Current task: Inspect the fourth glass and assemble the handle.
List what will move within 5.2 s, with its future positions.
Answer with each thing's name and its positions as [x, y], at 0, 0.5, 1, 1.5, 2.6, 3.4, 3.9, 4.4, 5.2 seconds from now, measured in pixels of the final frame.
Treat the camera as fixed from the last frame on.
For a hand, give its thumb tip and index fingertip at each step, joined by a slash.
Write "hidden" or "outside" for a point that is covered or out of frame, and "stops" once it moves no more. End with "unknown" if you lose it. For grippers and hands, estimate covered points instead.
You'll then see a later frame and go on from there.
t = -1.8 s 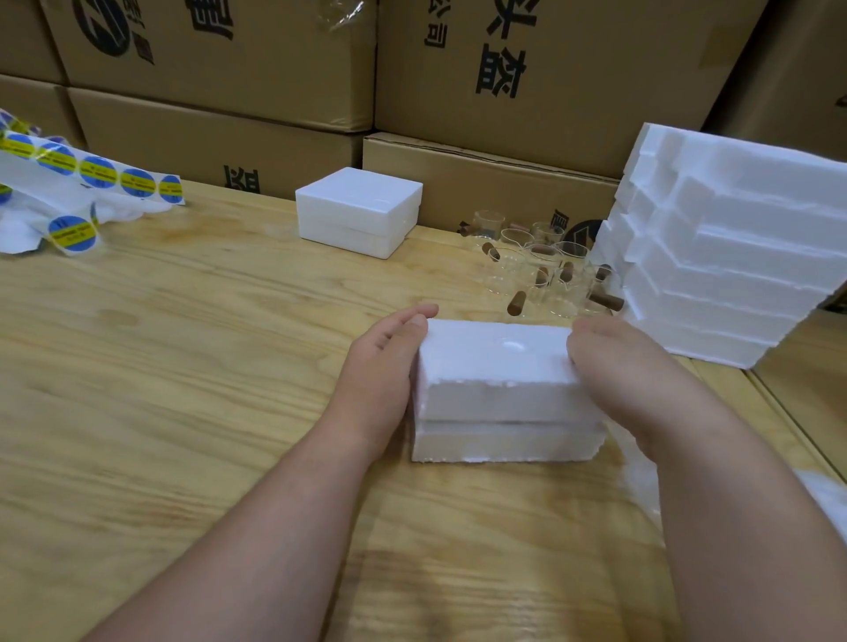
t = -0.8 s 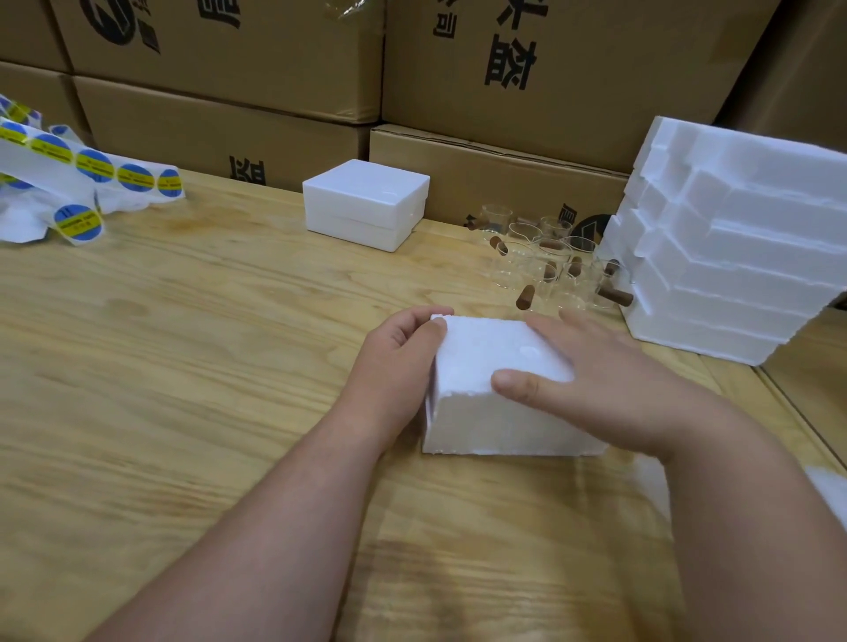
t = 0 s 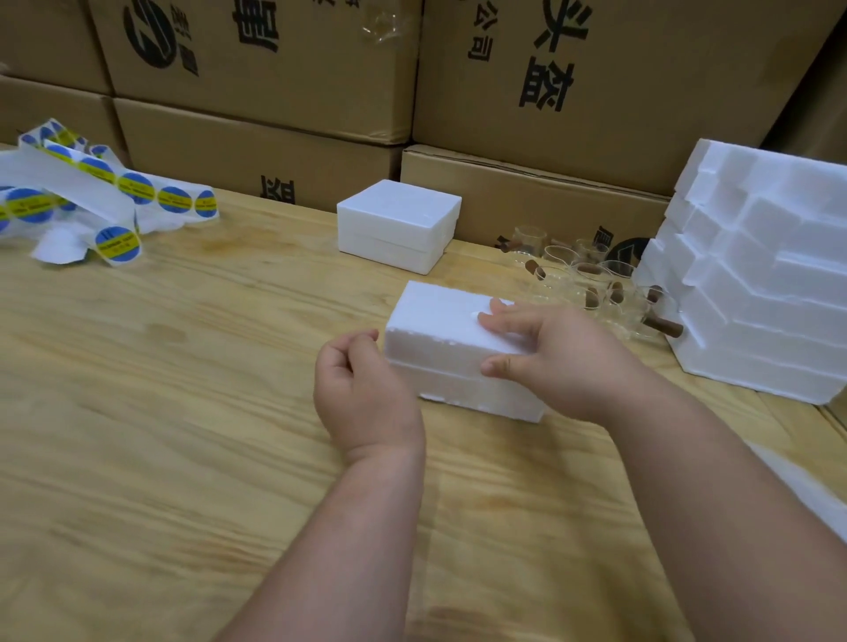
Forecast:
white foam box with lid: [466, 349] [345, 265] [364, 250] [374, 251] stops
glass cup with wooden handle: [577, 319] [577, 319] [577, 319] [577, 319] [560, 348] [521, 353] [507, 334] [523, 341] [532, 336]
left hand: [359, 341]/[372, 332] [366, 348]/[383, 334] [370, 346]/[389, 337] [383, 342]/[399, 327] [444, 341]/[458, 330] [521, 359]/[506, 333] [507, 346]/[486, 322] [497, 347]/[502, 335] [509, 341]/[509, 337]
right hand: [482, 366]/[473, 311] [353, 270]/[367, 248] [378, 262]/[394, 225] [416, 362]/[417, 329] [580, 377]/[557, 391] [577, 341]/[553, 361] [521, 356]/[536, 339] [512, 357]/[546, 342] [571, 352]/[551, 351]

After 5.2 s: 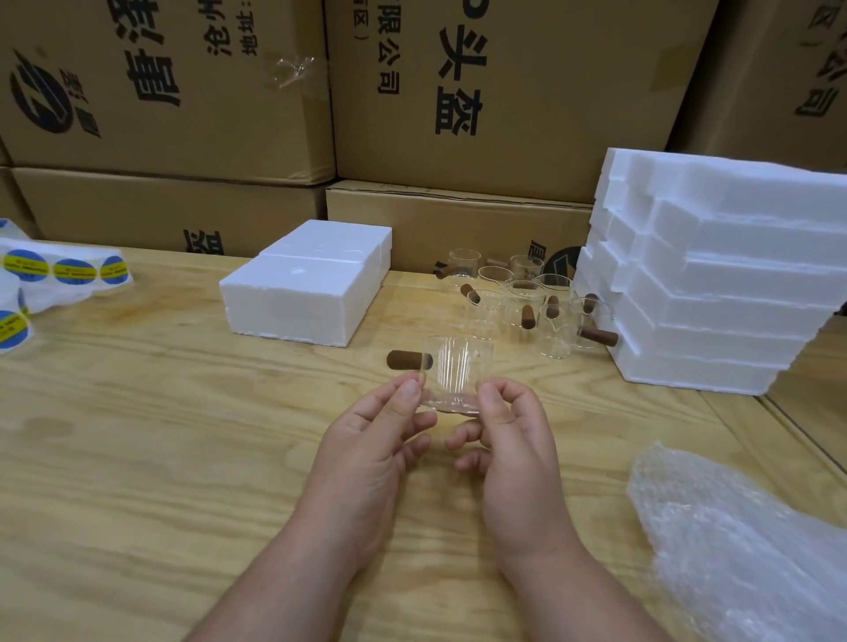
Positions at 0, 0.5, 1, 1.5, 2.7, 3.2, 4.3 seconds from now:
glass cup with wooden handle: [453, 375] [436, 382] [438, 384] [443, 379] [435, 384] [436, 383] [458, 416]
left hand: [416, 390]/[428, 379] [435, 395]/[418, 375] [421, 394]/[416, 385] [432, 396]/[423, 370] [423, 396]/[412, 367] [433, 405]/[415, 354] [477, 445]/[455, 380]
right hand: [484, 392]/[471, 389] [445, 397]/[473, 380] [423, 411]/[470, 377] [477, 389]/[466, 386] [446, 402]/[462, 380] [437, 394]/[453, 392] [432, 407]/[497, 349]

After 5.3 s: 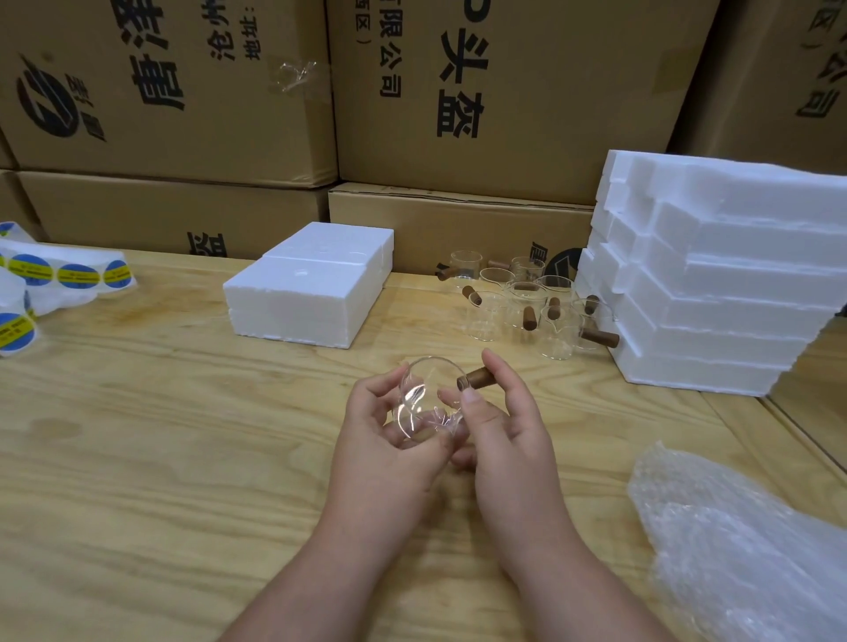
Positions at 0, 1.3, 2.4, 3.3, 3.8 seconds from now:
glass cup with wooden handle: [431, 400] [444, 394] [425, 393] [464, 425] [449, 410]
left hand: [469, 434]/[420, 368] [421, 392]/[425, 367] [380, 365]/[416, 397] [447, 396]/[448, 436] [410, 378]/[423, 415]
right hand: [461, 395]/[478, 352] [441, 419]/[454, 368] [422, 423]/[427, 390] [511, 375]/[467, 412] [414, 428]/[446, 393]

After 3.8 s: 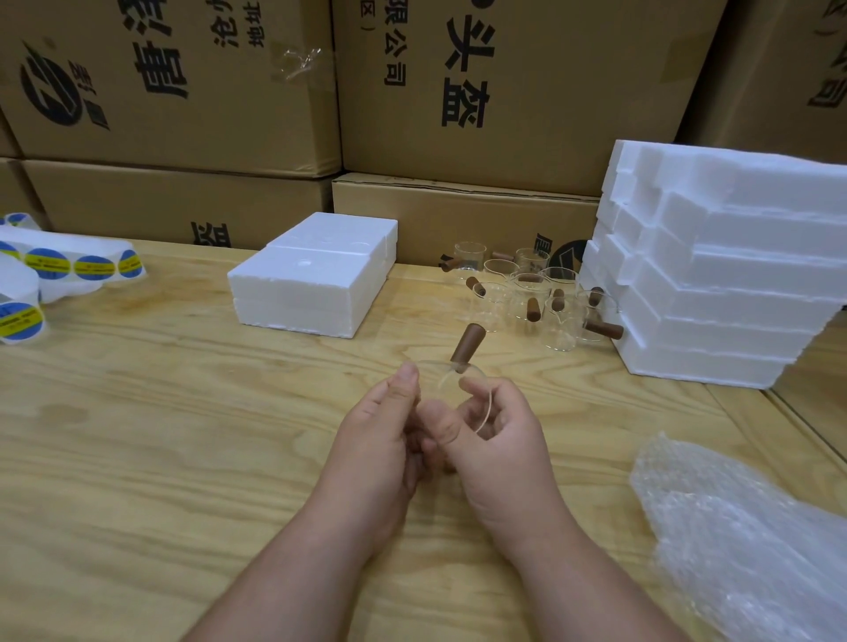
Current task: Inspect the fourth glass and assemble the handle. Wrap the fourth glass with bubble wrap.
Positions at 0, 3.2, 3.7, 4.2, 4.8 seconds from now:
glass cup with wooden handle: [453, 397] hidden hidden [528, 445] [476, 441]
small bubble wrap bag: hidden hidden outside [505, 339] [419, 386]

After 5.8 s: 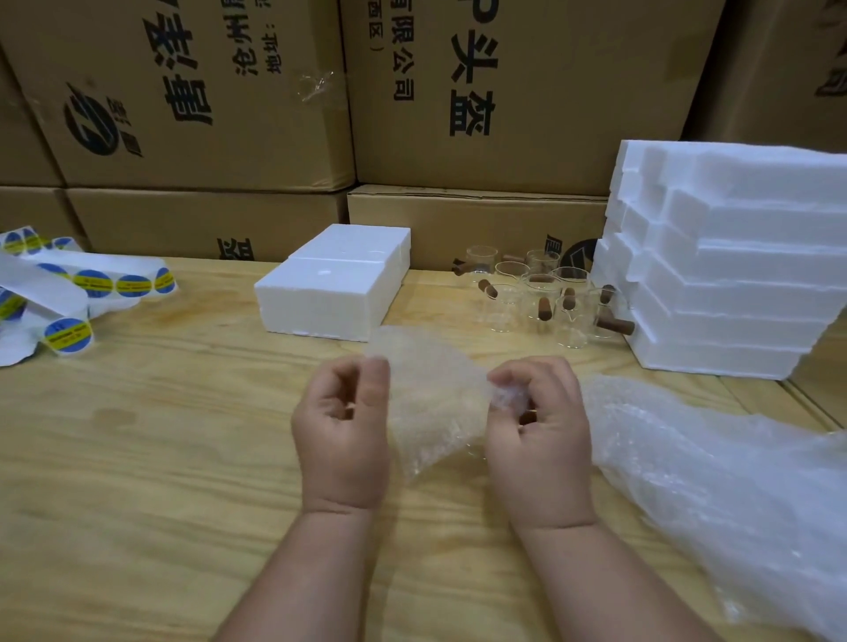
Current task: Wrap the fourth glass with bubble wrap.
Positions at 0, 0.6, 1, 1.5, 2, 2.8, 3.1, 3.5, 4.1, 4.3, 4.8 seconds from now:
glass cup with wooden handle: [487, 425] [487, 425] [487, 425] [487, 425] [487, 425] [487, 425] [492, 402] [528, 347] [398, 404] [413, 395] [412, 405]
small bubble wrap bag: [430, 397] [418, 393] [422, 395] [422, 403] [435, 397] [423, 348] [427, 374] [453, 395] [457, 386] [446, 406] [369, 383]
left hand: [375, 357]/[374, 370] [426, 376]/[430, 388] [425, 365]/[442, 412] [428, 367]/[439, 395] [435, 385]/[439, 368] [376, 397]/[407, 358] [389, 392]/[409, 371] [440, 410]/[443, 408] [428, 427]/[454, 396] [420, 385]/[420, 397] [383, 364]/[391, 376]
right hand: [503, 398]/[487, 380] [442, 441]/[418, 422] [451, 420]/[426, 395] [445, 425]/[433, 403] [470, 402]/[448, 406] [460, 406]/[508, 350] [468, 409]/[486, 416] [527, 358]/[537, 374] [426, 413]/[432, 408] [431, 401]/[448, 396] [434, 422]/[425, 388]

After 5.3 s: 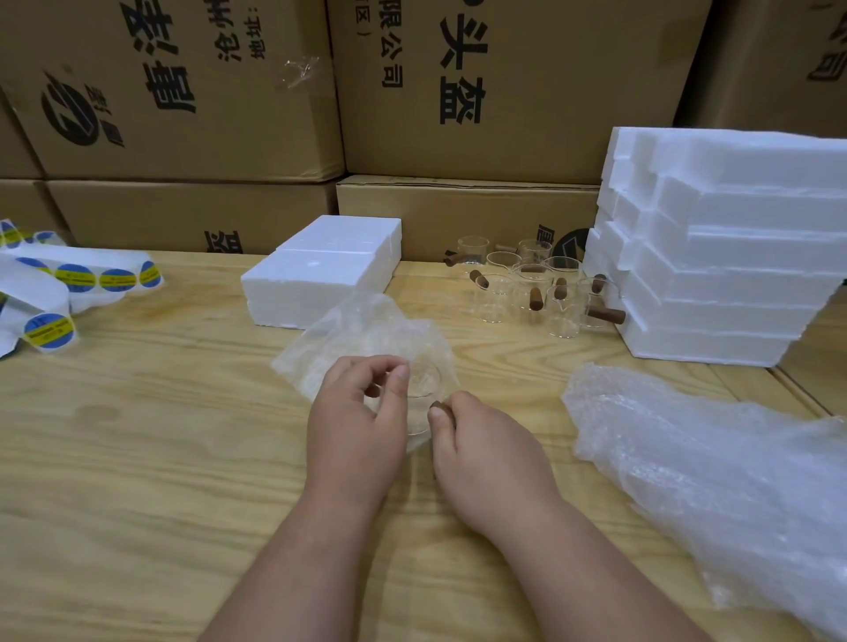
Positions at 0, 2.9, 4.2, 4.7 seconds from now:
glass cup with wooden handle: [410, 388] [430, 402] [430, 372] [456, 392]
small bubble wrap bag: [371, 360] [447, 389] [465, 310] [490, 326]
left hand: [402, 369]/[410, 367] [376, 341]/[384, 329] [432, 380]/[432, 357] [430, 369]/[459, 355]
right hand: [433, 405]/[441, 430] [444, 413]/[436, 390] [548, 344]/[548, 337] [514, 371]/[512, 393]

